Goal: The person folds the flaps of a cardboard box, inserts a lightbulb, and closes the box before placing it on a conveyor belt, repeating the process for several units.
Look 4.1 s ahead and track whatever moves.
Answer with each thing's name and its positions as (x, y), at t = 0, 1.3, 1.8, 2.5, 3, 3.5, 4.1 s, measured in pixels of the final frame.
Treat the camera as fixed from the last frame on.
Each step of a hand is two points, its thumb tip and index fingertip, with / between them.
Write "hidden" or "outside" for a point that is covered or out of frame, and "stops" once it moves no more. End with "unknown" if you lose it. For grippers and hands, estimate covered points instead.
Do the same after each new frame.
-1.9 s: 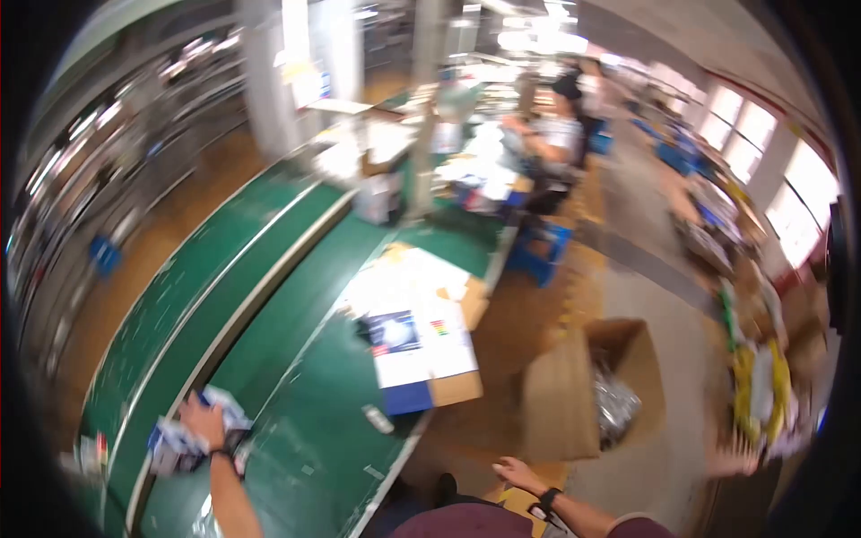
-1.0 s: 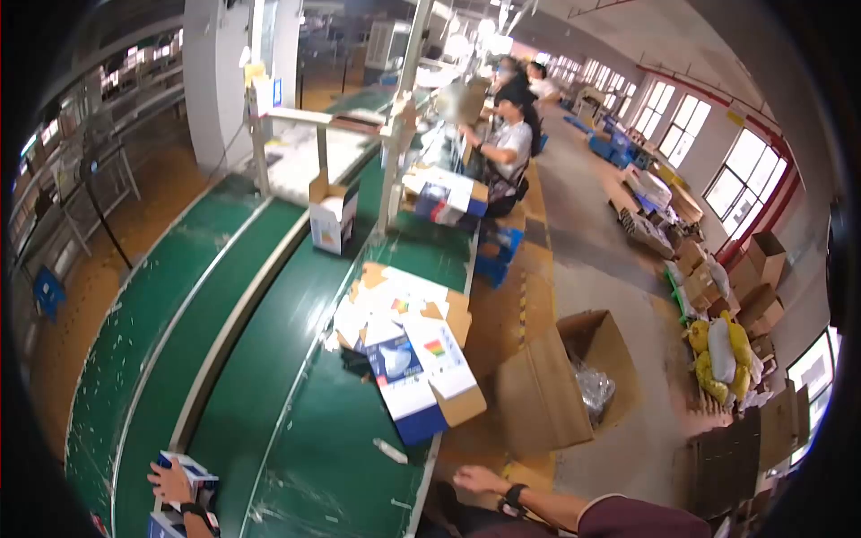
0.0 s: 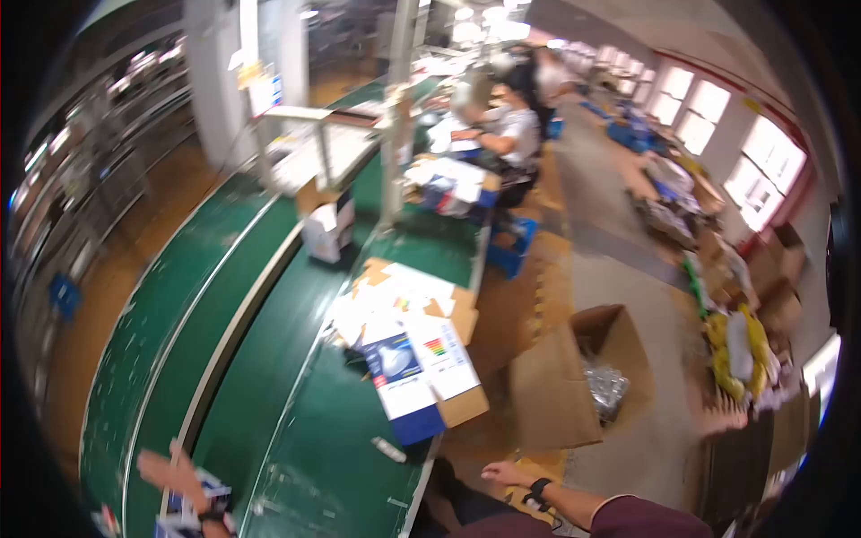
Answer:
blue and white lightbulb box: (327, 226) (291, 315) (311, 499) (318, 526) (322, 526) outside (331, 532)
left hand: (172, 445)/(145, 450) (291, 323)/(279, 326) (334, 526)/(328, 519) (329, 531)/(328, 523) (328, 516)/(326, 511) (221, 527)/(214, 521) outside/(318, 537)
right hand: (482, 477)/(484, 473) (513, 362)/(504, 355) (338, 529)/(312, 519) (341, 528)/(332, 526) (347, 528)/(317, 529) outside/(329, 536) (326, 529)/(325, 524)

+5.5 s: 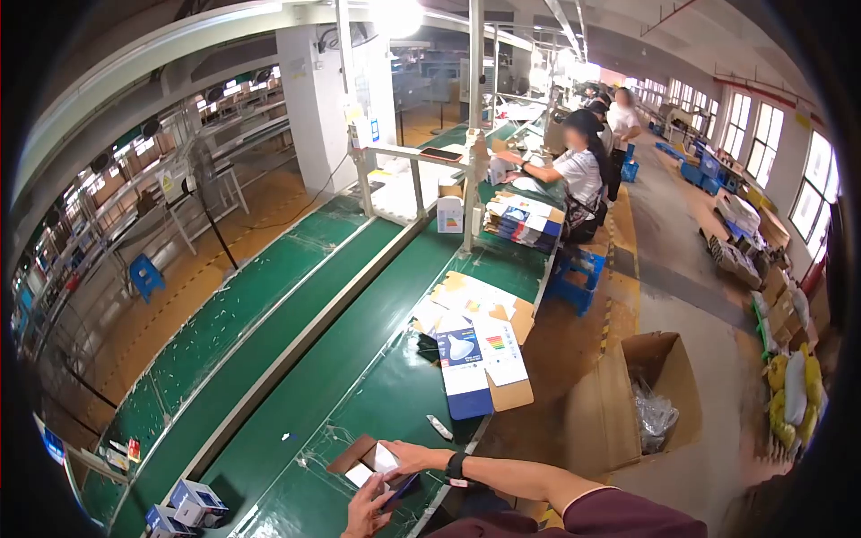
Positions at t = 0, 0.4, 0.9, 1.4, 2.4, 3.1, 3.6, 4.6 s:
blue and white lightbulb box: (373, 472) (380, 476) (392, 474) (398, 479) (396, 476) (378, 473) (360, 467) (251, 442)
left hand: (394, 502)/(389, 490) (390, 500)/(376, 471) (385, 502)/(379, 480) (371, 513)/(368, 496) (348, 478)/(325, 469) (367, 445)/(343, 437) (388, 454)/(350, 444) (251, 421)/(230, 415)
right hand: (384, 477)/(379, 440) (381, 427)/(372, 432) (387, 482)/(361, 469) (394, 487)/(382, 483) (382, 472)/(388, 446) (401, 475)/(398, 462) (508, 492)/(513, 496) (520, 506)/(525, 510)

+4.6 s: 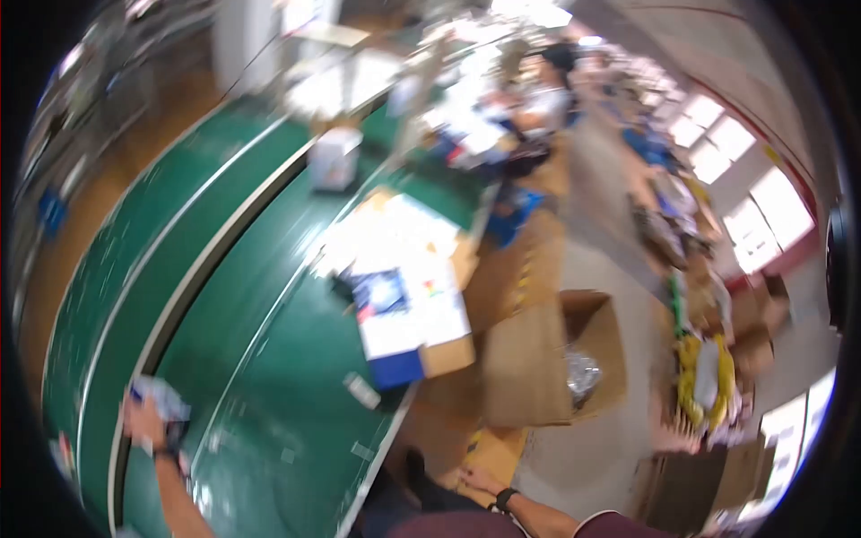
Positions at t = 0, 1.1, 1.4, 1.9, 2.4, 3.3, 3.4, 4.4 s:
blue and white lightbulb box: (160, 408) (134, 392) stops
left hand: (151, 398)/(129, 395) outside outside outside outside outside outside outside
right hand: (457, 472)/(461, 474) (451, 471)/(455, 465) (440, 490)/(441, 482) (411, 491)/(416, 487) (419, 494)/(425, 492) (393, 507)/(400, 503) (391, 502)/(397, 497) (397, 511)/(400, 505)

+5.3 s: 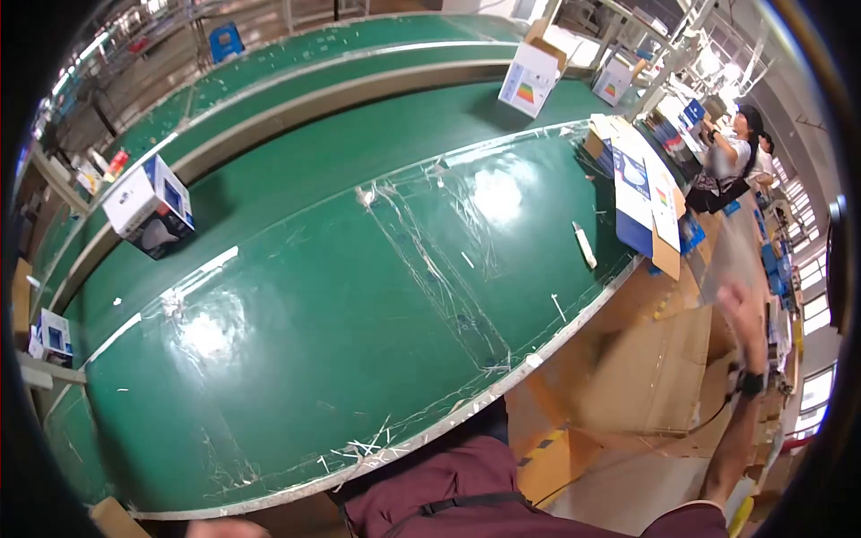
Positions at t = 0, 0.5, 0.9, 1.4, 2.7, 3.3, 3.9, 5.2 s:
blue and white lightbulb box: (530, 77) (530, 77) (530, 77) (530, 77) (275, 279) (282, 275) stops
right hand: (722, 296)/(724, 279) (426, 52)/(423, 37) (284, 208)/(306, 192) (436, 92)/(446, 78) (237, 347)/(143, 242) (229, 270)/(232, 233) (254, 298)/(241, 163) (305, 301)/(269, 284)

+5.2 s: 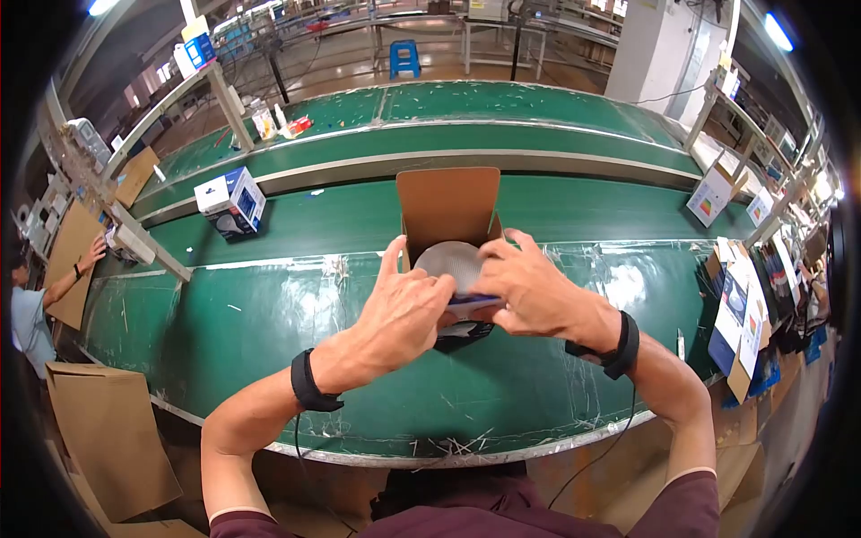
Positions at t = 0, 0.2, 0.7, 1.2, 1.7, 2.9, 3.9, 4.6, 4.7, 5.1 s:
blue and white lightbulb box: (453, 285) (459, 287) (458, 293) (440, 283) (435, 286) (429, 268) (424, 277) (353, 218) (327, 211) (311, 205)
blue and white lightbulb box: (712, 194) (712, 194) (712, 194) (712, 194) (712, 194) (712, 194) (712, 194) (660, 175) (653, 174) (605, 182)
left hand: (440, 318)/(443, 298) (445, 324)/(442, 310) (451, 339)/(452, 319) (444, 341)/(455, 279) (425, 339)/(391, 289) (415, 260)/(402, 234) (452, 252)/(417, 210) (356, 203)/(344, 173) (333, 191)/(319, 170) (326, 180)/(306, 165)
right hand: (496, 312)/(475, 289) (483, 313)/(486, 302) (499, 280)/(486, 236) (480, 254)/(454, 244) (462, 316)/(445, 308) (451, 259)/(454, 232) (471, 190)/(469, 169) (680, 186)/(694, 159) (677, 190)/(682, 160) (648, 176)/(651, 168)

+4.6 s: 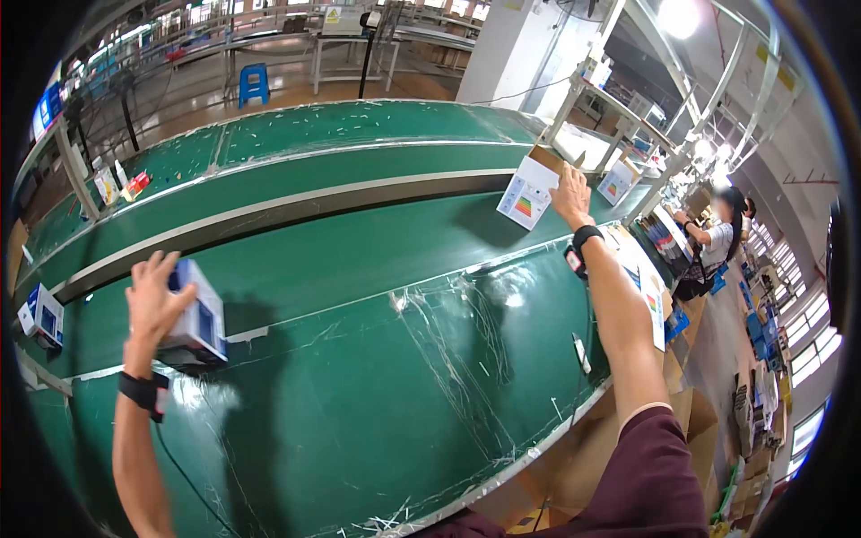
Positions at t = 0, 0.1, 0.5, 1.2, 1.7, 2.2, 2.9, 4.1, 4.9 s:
blue and white lightbulb box: (188, 317) (164, 307) (149, 301) (110, 341) stops
blue and white lightbulb box: (531, 191) (524, 191) (477, 215) outside outside (413, 465) outside (258, 492) (343, 422)
left hand: (190, 293)/(172, 256) (165, 278)/(150, 252) (158, 265)/(138, 246) (368, 460)/(309, 366) (363, 399)/(357, 394) (367, 411)/(350, 397) (153, 296)/(150, 295) (311, 456)/(304, 452) (343, 465)/(324, 422)
right hand: (551, 190)/(565, 160) (548, 194)/(552, 163) (515, 190)/(518, 181) (424, 403)/(431, 324) (377, 408)/(396, 366) (379, 405)/(396, 343) (379, 383)/(365, 369) (371, 433)/(349, 429) (336, 393)/(313, 326)

